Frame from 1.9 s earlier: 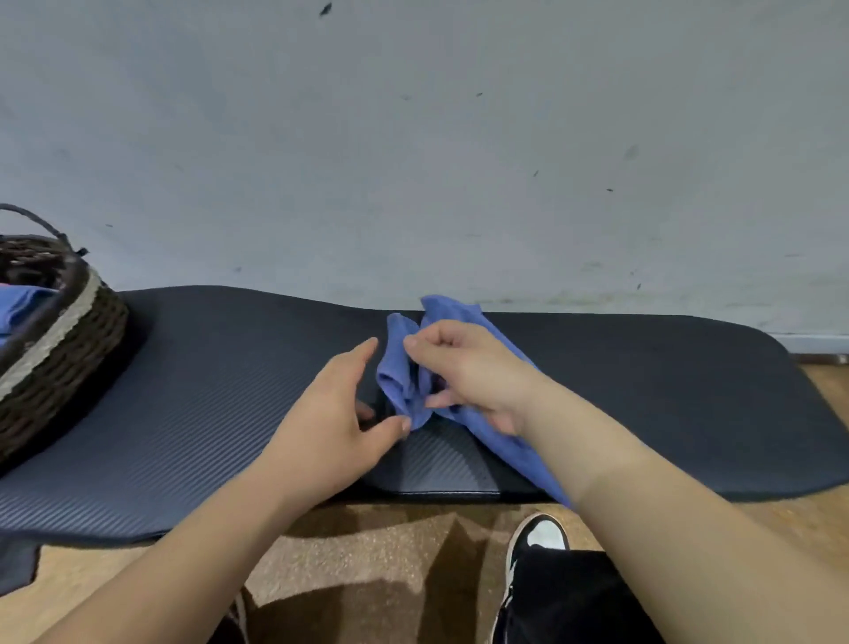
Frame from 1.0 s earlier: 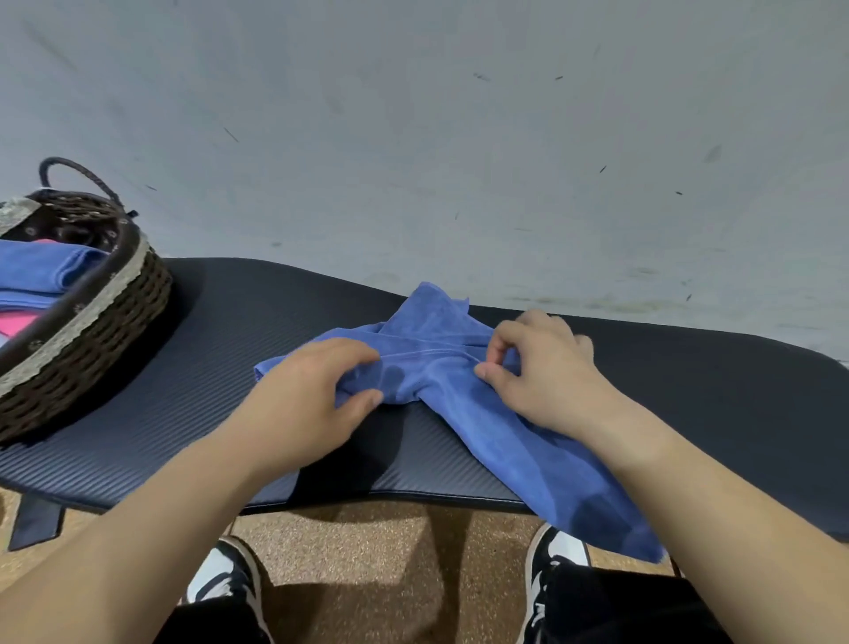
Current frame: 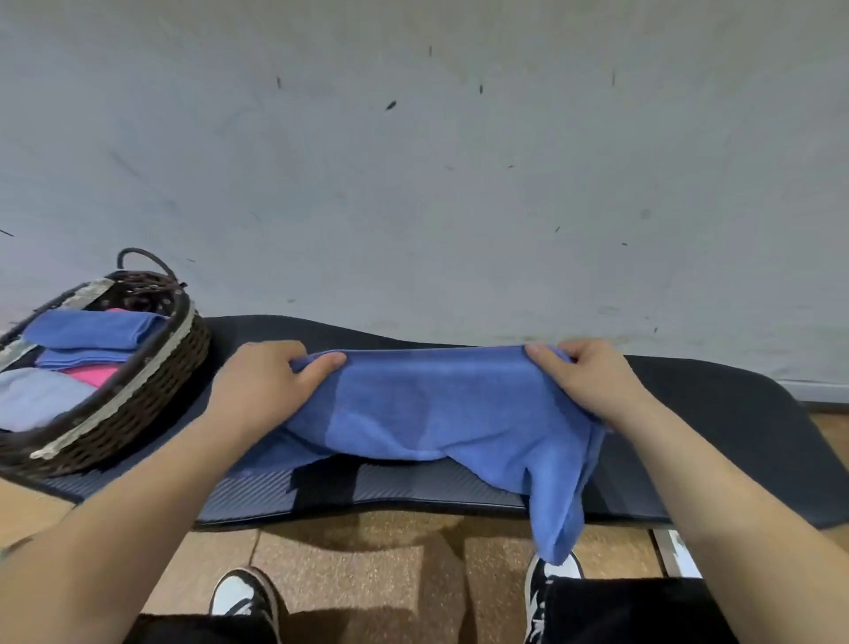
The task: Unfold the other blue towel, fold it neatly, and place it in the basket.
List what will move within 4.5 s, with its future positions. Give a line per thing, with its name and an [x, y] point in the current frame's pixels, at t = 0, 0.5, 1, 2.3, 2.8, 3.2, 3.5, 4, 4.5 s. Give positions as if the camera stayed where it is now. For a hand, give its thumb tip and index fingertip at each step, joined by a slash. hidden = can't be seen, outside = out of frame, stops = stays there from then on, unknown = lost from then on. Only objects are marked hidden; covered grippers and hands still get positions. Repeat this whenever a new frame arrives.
blue towel: [438, 401] [448, 289] [441, 447] [442, 429] [440, 430] [451, 423] [454, 417] [435, 417] [435, 419]
left hand: [339, 349]/[284, 383] [304, 252]/[243, 291] [334, 444]/[303, 469] [287, 363]/[260, 358] [275, 361]/[260, 383] [324, 412]/[303, 375] [301, 408]/[285, 379] [253, 411]/[239, 418] [229, 422]/[206, 405]
right hand: [527, 345]/[570, 380] [604, 266]/[674, 304] [500, 402]/[528, 441] [379, 406]/[386, 381] [369, 403]/[377, 377] [370, 382]/[381, 361] [354, 390]/[367, 366] [318, 434]/[330, 402] [324, 436]/[343, 396]

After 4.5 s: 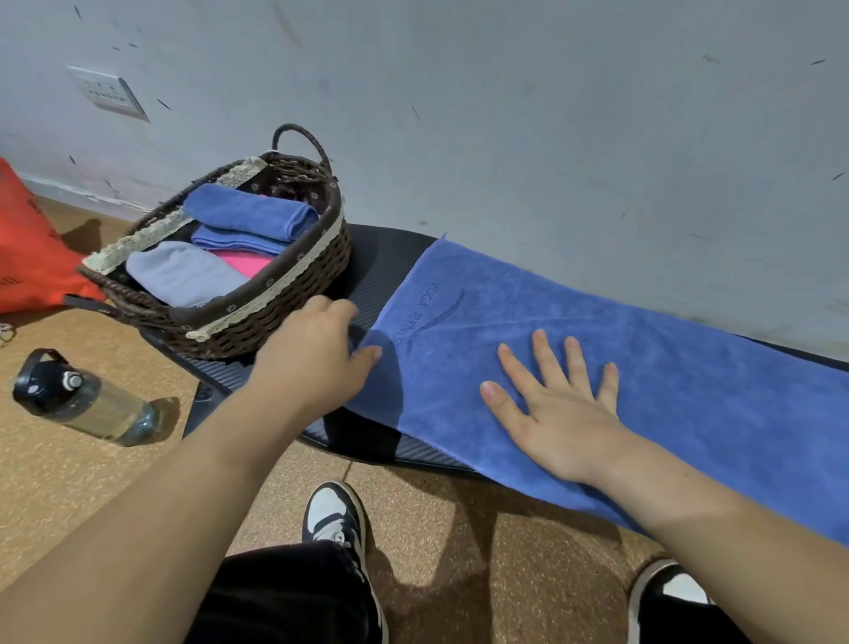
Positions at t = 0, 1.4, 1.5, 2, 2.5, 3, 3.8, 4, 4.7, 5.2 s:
blue towel: [643, 405] [636, 417] [633, 415] [634, 409] [757, 452] outside [604, 411] [613, 413] [621, 440] [613, 451]
left hand: [379, 346]/[353, 320] outside outside outside outside outside [483, 385]/[476, 370] [498, 387]/[472, 378] [498, 360]/[491, 354] [500, 369]/[487, 355]
right hand: [487, 389]/[503, 344] outside outside outside outside outside [570, 275]/[582, 246] [605, 301]/[602, 298] [655, 372]/[698, 422] [626, 408]/[662, 375]

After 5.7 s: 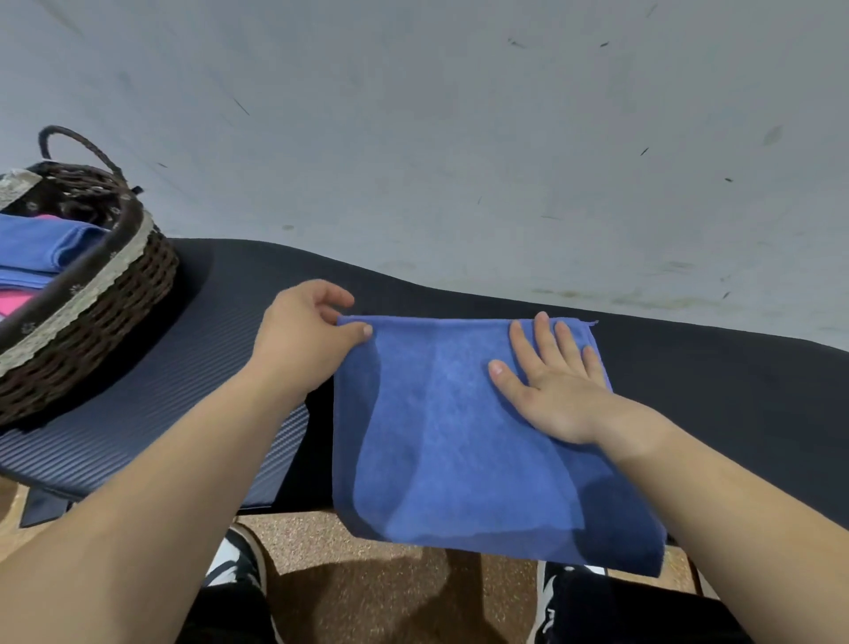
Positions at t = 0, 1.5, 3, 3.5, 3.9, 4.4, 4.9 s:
blue towel: [478, 432] [496, 399] [486, 396] [463, 399] [429, 394] [491, 421] [492, 395]
left hand: [363, 324]/[351, 301] [423, 496]/[414, 488] [353, 339]/[356, 345] [387, 373]/[362, 371] [335, 297]/[324, 316] [534, 334]/[511, 330] [448, 349]/[407, 325]
right hand: [492, 365]/[513, 324] [503, 556]/[514, 480] [584, 319]/[588, 325] [528, 382]/[529, 329] [492, 373]/[490, 354] [551, 331]/[532, 382] [540, 372]/[546, 383]

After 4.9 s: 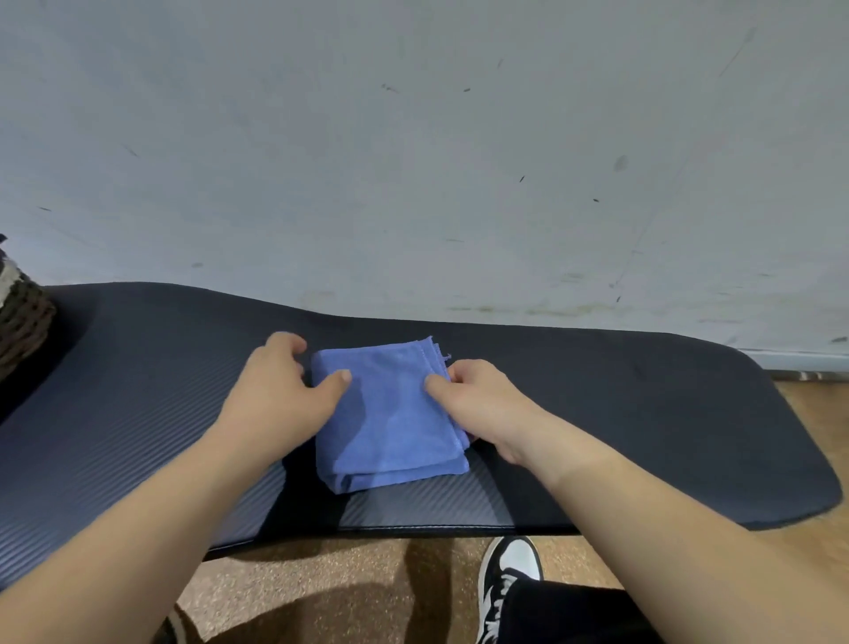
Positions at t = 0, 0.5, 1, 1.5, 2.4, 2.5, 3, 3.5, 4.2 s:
blue towel: [390, 414] [386, 410] [375, 424] [397, 423] [160, 427] [96, 436] outside outside outside
left hand: [343, 374]/[305, 354] [355, 384]/[329, 389] [356, 368]/[333, 345] [411, 411]/[369, 369] [73, 460]/[105, 437] [8, 473]/[34, 435] outside outside outside
right hand: [432, 387]/[439, 396] [389, 423]/[398, 339] [390, 392]/[394, 399] [416, 380]/[423, 396] [227, 385]/[220, 400] [166, 389]/[164, 405] outside outside outside

